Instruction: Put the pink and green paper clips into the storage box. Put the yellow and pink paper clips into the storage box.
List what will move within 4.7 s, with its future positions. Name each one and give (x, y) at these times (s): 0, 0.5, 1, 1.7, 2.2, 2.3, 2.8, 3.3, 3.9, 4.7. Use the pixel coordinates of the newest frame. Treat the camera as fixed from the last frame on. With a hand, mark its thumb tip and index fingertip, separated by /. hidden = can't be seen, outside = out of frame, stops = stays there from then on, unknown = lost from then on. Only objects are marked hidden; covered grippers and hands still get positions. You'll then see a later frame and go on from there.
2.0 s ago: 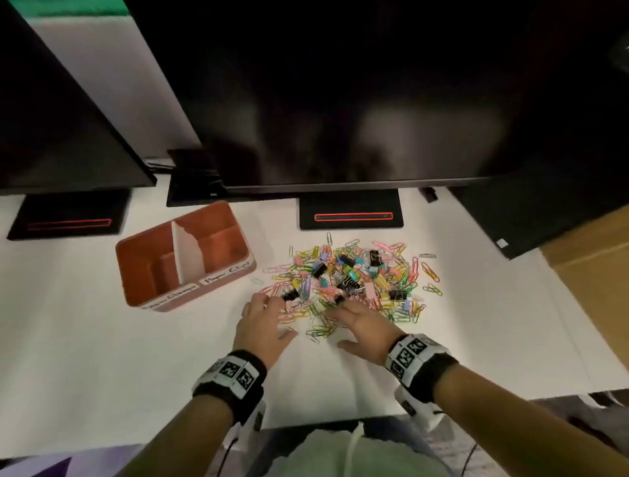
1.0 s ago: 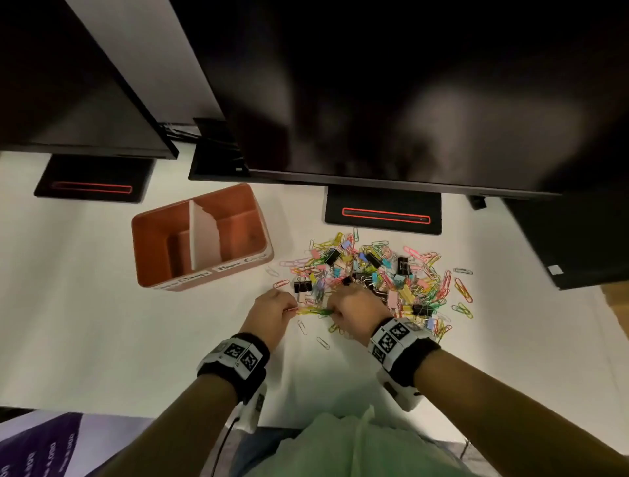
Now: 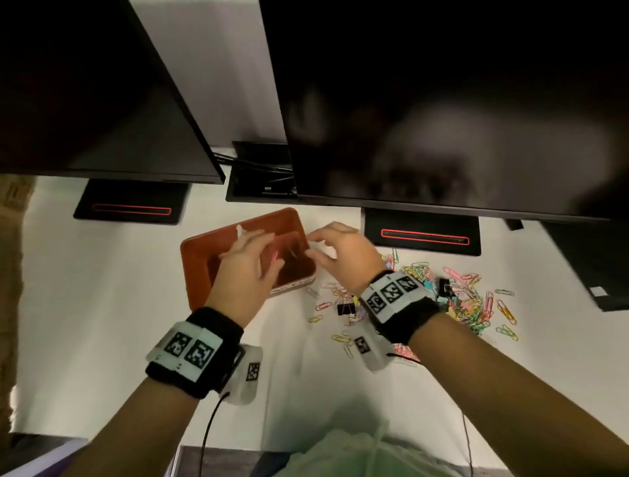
pink paper clips: (299, 288) (267, 258) stops
green paper clips: (313, 287) (266, 243) (266, 243) (266, 243) (266, 243) (266, 243) hidden hidden hidden hidden
yellow and pink paper clips: hidden hidden hidden (333, 303) (329, 301) (329, 301) (276, 251) (267, 269) stops
green paper clips: hidden hidden hidden (361, 288) (356, 292) (356, 288) (289, 258) (276, 245) stops
yellow paper clips: hidden hidden hidden hidden hidden hidden hidden (311, 333) (313, 324) (323, 302)
left hand: (280, 259)/(275, 234) (326, 321)/(334, 283) (334, 307)/(343, 277) (339, 310)/(333, 301) (326, 306)/(326, 304) (326, 305)/(325, 303) (271, 259)/(267, 252) (303, 331)/(304, 311) (312, 327)/(313, 323) (328, 312)/(323, 302)
right hand: (308, 250)/(306, 239) (381, 268)/(374, 261) (373, 284)/(366, 260) (365, 292)/(362, 280) (365, 290)/(364, 289) (367, 287)/(365, 285) (296, 246)/(289, 240) (368, 259)/(365, 259) (352, 284)/(348, 267) (354, 292)/(348, 292)

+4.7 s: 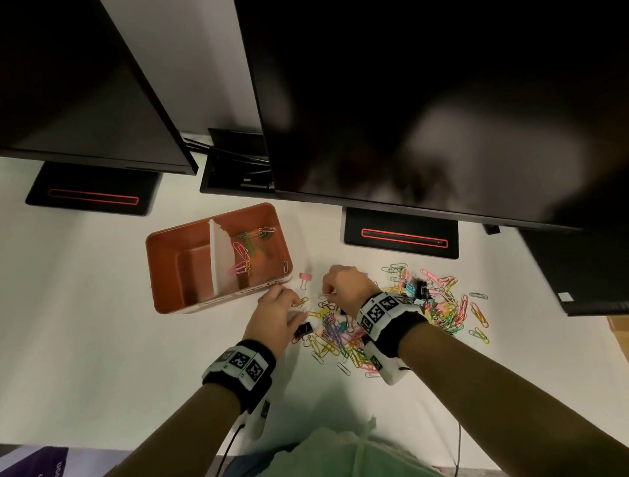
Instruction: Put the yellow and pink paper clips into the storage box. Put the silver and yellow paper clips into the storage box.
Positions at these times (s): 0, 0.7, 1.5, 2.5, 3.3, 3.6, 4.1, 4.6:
yellow paper clips: (300, 302) (296, 304) (298, 318) (277, 272) (254, 265) (254, 265) (254, 265) hidden
silver and pink paper clips: (325, 294) (322, 300) (333, 294) (301, 254) (253, 244) stops
black binder clip: (304, 329) (304, 329) (304, 329) (304, 329) (311, 329) (307, 304) (313, 291) (313, 291)
yellow binder clip: hidden hidden hidden hidden (332, 315) (342, 293) (341, 277) (341, 277)
silver and yellow paper clips: hidden hidden hidden hidden hidden hidden (305, 334) (320, 318)
left hand: (304, 313)/(300, 302) (292, 309)/(293, 308) (296, 322)/(299, 317) (277, 278)/(277, 275) (304, 336)/(310, 327) (305, 315)/(304, 300) (305, 339)/(303, 338) (319, 322)/(332, 310)
right hand: (331, 293)/(325, 292) (331, 308)/(326, 296) (338, 294)/(334, 293) (308, 262)/(305, 259) (325, 322)/(322, 313) (339, 295)/(338, 283) (350, 351)/(346, 318) (333, 347)/(330, 321)

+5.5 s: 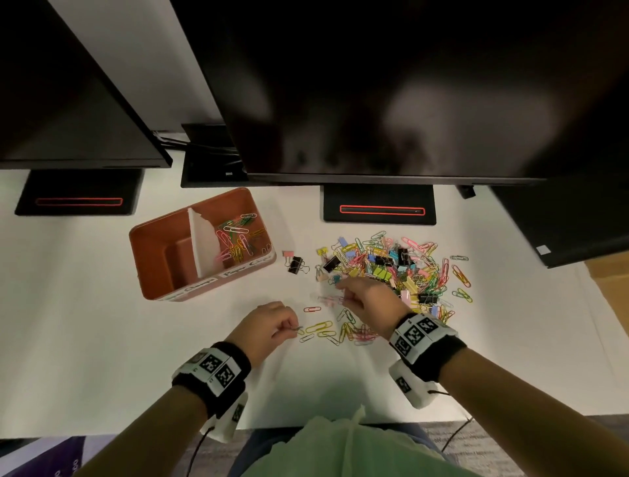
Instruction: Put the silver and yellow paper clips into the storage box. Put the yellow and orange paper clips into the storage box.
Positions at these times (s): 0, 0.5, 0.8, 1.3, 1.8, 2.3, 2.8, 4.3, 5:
silver and yellow paper clips: (299, 329) (298, 324) (299, 323) (289, 306) (231, 236) (234, 225) hidden hidden hidden
bunch of yellow and pink paper clips: (319, 329) (315, 330) (315, 327) (313, 309) (240, 226) (238, 240) hidden hidden hidden
yellow and orange paper clips: hidden hidden hidden hidden hidden (337, 324) (337, 324) (330, 319) (322, 317)
left hand: (296, 332)/(297, 326) (296, 327)/(295, 323) (294, 323)/(294, 320) (281, 309)/(283, 308) (233, 245)/(228, 221) (319, 319)/(312, 311) (311, 337)/(310, 337) (325, 320)/(321, 318) (311, 320)/(315, 318)
right hand: (346, 299)/(335, 285) (323, 331)/(322, 327) (325, 321)/(323, 323) (315, 308)/(320, 312) (241, 234)/(241, 213) (368, 348)/(354, 320) (351, 328)/(347, 298) (351, 314)/(345, 308) (352, 313)/(345, 315)

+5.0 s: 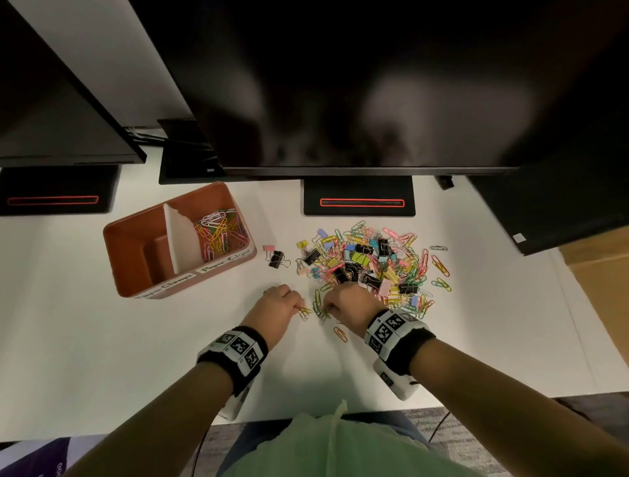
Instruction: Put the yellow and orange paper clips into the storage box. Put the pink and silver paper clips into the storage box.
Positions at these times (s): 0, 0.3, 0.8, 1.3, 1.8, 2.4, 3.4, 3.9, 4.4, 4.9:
yellow and orange paper clips: (304, 311) (282, 288) (200, 224) (217, 230) hidden hidden hidden hidden hidden hidden
bunch of green and pink paper clips: (324, 308) (314, 281) (212, 219) (223, 227) hidden hidden hidden hidden hidden hidden
orange and yellow paper clips: hidden hidden hidden (316, 302) (316, 302) (323, 299) (316, 293) (316, 297) (278, 266) (199, 224)
pink and orange paper clips: hidden hidden hidden hidden (340, 316) (337, 298) (338, 296) (335, 297) (309, 262) (218, 218)
left hand: (292, 314)/(296, 311) (273, 291)/(275, 291) (194, 230)/(191, 210) (303, 316)/(310, 305) (308, 307)/(311, 301) (322, 303)/(325, 290) (313, 294)/(314, 290) (310, 294)/(313, 292) (273, 273)/(276, 266) (198, 230)/(196, 213)
right hand: (332, 305)/(326, 308) (315, 279)/(311, 281) (203, 223)/(200, 200) (337, 340)/(338, 323) (347, 325)/(350, 326) (345, 304)/(339, 290) (348, 298)/(341, 296) (342, 296)/(339, 295) (310, 266)/(305, 261) (211, 228)/(213, 201)

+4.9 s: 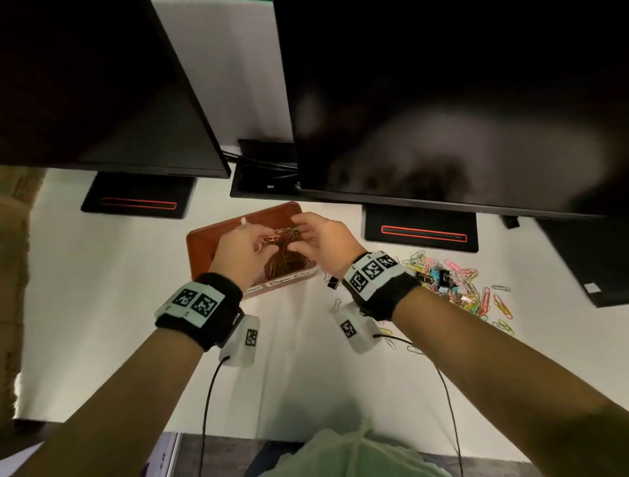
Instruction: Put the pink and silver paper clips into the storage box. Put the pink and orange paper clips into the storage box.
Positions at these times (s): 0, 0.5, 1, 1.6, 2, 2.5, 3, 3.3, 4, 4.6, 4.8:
orange and yellow paper clips: (272, 239) (287, 247) hidden hidden hidden hidden hidden hidden hidden hidden hidden
bunch of silver and yellow paper clips: hidden hidden (365, 323) (367, 324) (362, 325) (370, 329) (382, 331) (384, 330) (370, 324) (292, 245) (268, 241)
bunch of green and yellow paper clips: hidden hidden (403, 343) (406, 344) (414, 341) (403, 334) (423, 337) (415, 323) (401, 326) (340, 264) (279, 236)
left hand: (276, 246)/(274, 229) (368, 335)/(363, 321) (362, 341)/(361, 315) (365, 323)/(365, 323) (360, 324)/(363, 324) (366, 330)/(367, 330) (378, 340)/(391, 322) (387, 330)/(386, 326) (369, 322)/(369, 323) (297, 255)/(293, 250) (271, 245)/(268, 237)
right hand: (290, 246)/(292, 219) (412, 354)/(405, 333) (415, 346)/(411, 341) (417, 343)/(409, 340) (435, 350)/(429, 349) (419, 334)/(409, 331) (443, 347)/(430, 329) (433, 334)/(420, 314) (423, 327)/(413, 326) (349, 269)/(340, 266) (285, 240)/(280, 229)

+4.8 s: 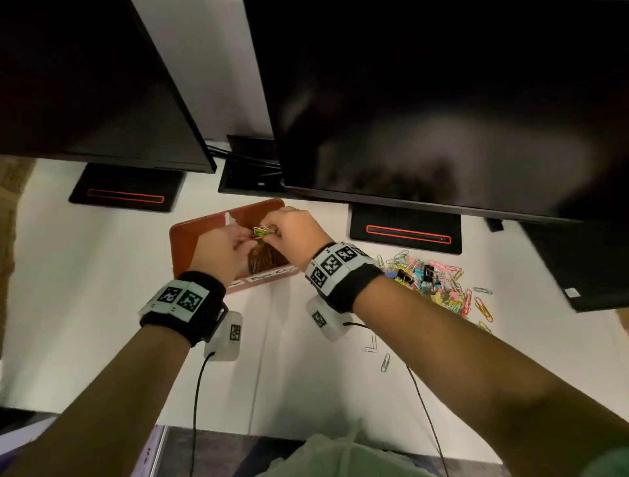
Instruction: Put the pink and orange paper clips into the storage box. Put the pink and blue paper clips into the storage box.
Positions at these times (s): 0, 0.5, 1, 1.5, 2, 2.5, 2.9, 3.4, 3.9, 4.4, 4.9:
bunch of silver and yellow paper clips: (251, 237) (269, 243) hidden hidden hidden hidden hidden hidden hidden hidden hidden
bunch of green and yellow paper clips: (261, 232) (274, 240) hidden hidden hidden hidden hidden hidden hidden hidden hidden
pink and silver paper clips: hidden (364, 309) (364, 304) (355, 310) (346, 305) (351, 332) (346, 331) (336, 334) (334, 334) (310, 279) (264, 231)
bunch of mixed-color paper clips: hidden hidden (389, 307) (383, 317) (387, 340) (386, 363) (383, 350) (375, 345) (371, 348) (362, 322) (280, 231)
left hand: (253, 241)/(250, 233) (350, 302)/(353, 289) (357, 306)/(357, 301) (349, 312)/(347, 307) (341, 302)/(341, 302) (349, 332)/(347, 328) (346, 330)/(344, 328) (326, 346)/(331, 340) (311, 351)/(328, 344) (307, 281)/(311, 282) (265, 236)/(270, 214)
right hand: (265, 236)/(262, 225) (385, 293)/(372, 284) (400, 318)/(391, 295) (387, 316)/(385, 316) (393, 340)/(382, 330) (389, 362)/(388, 364) (390, 351)/(385, 351) (379, 343)/(375, 344) (376, 343)/(371, 344) (361, 325)/(359, 327) (281, 238)/(284, 224)

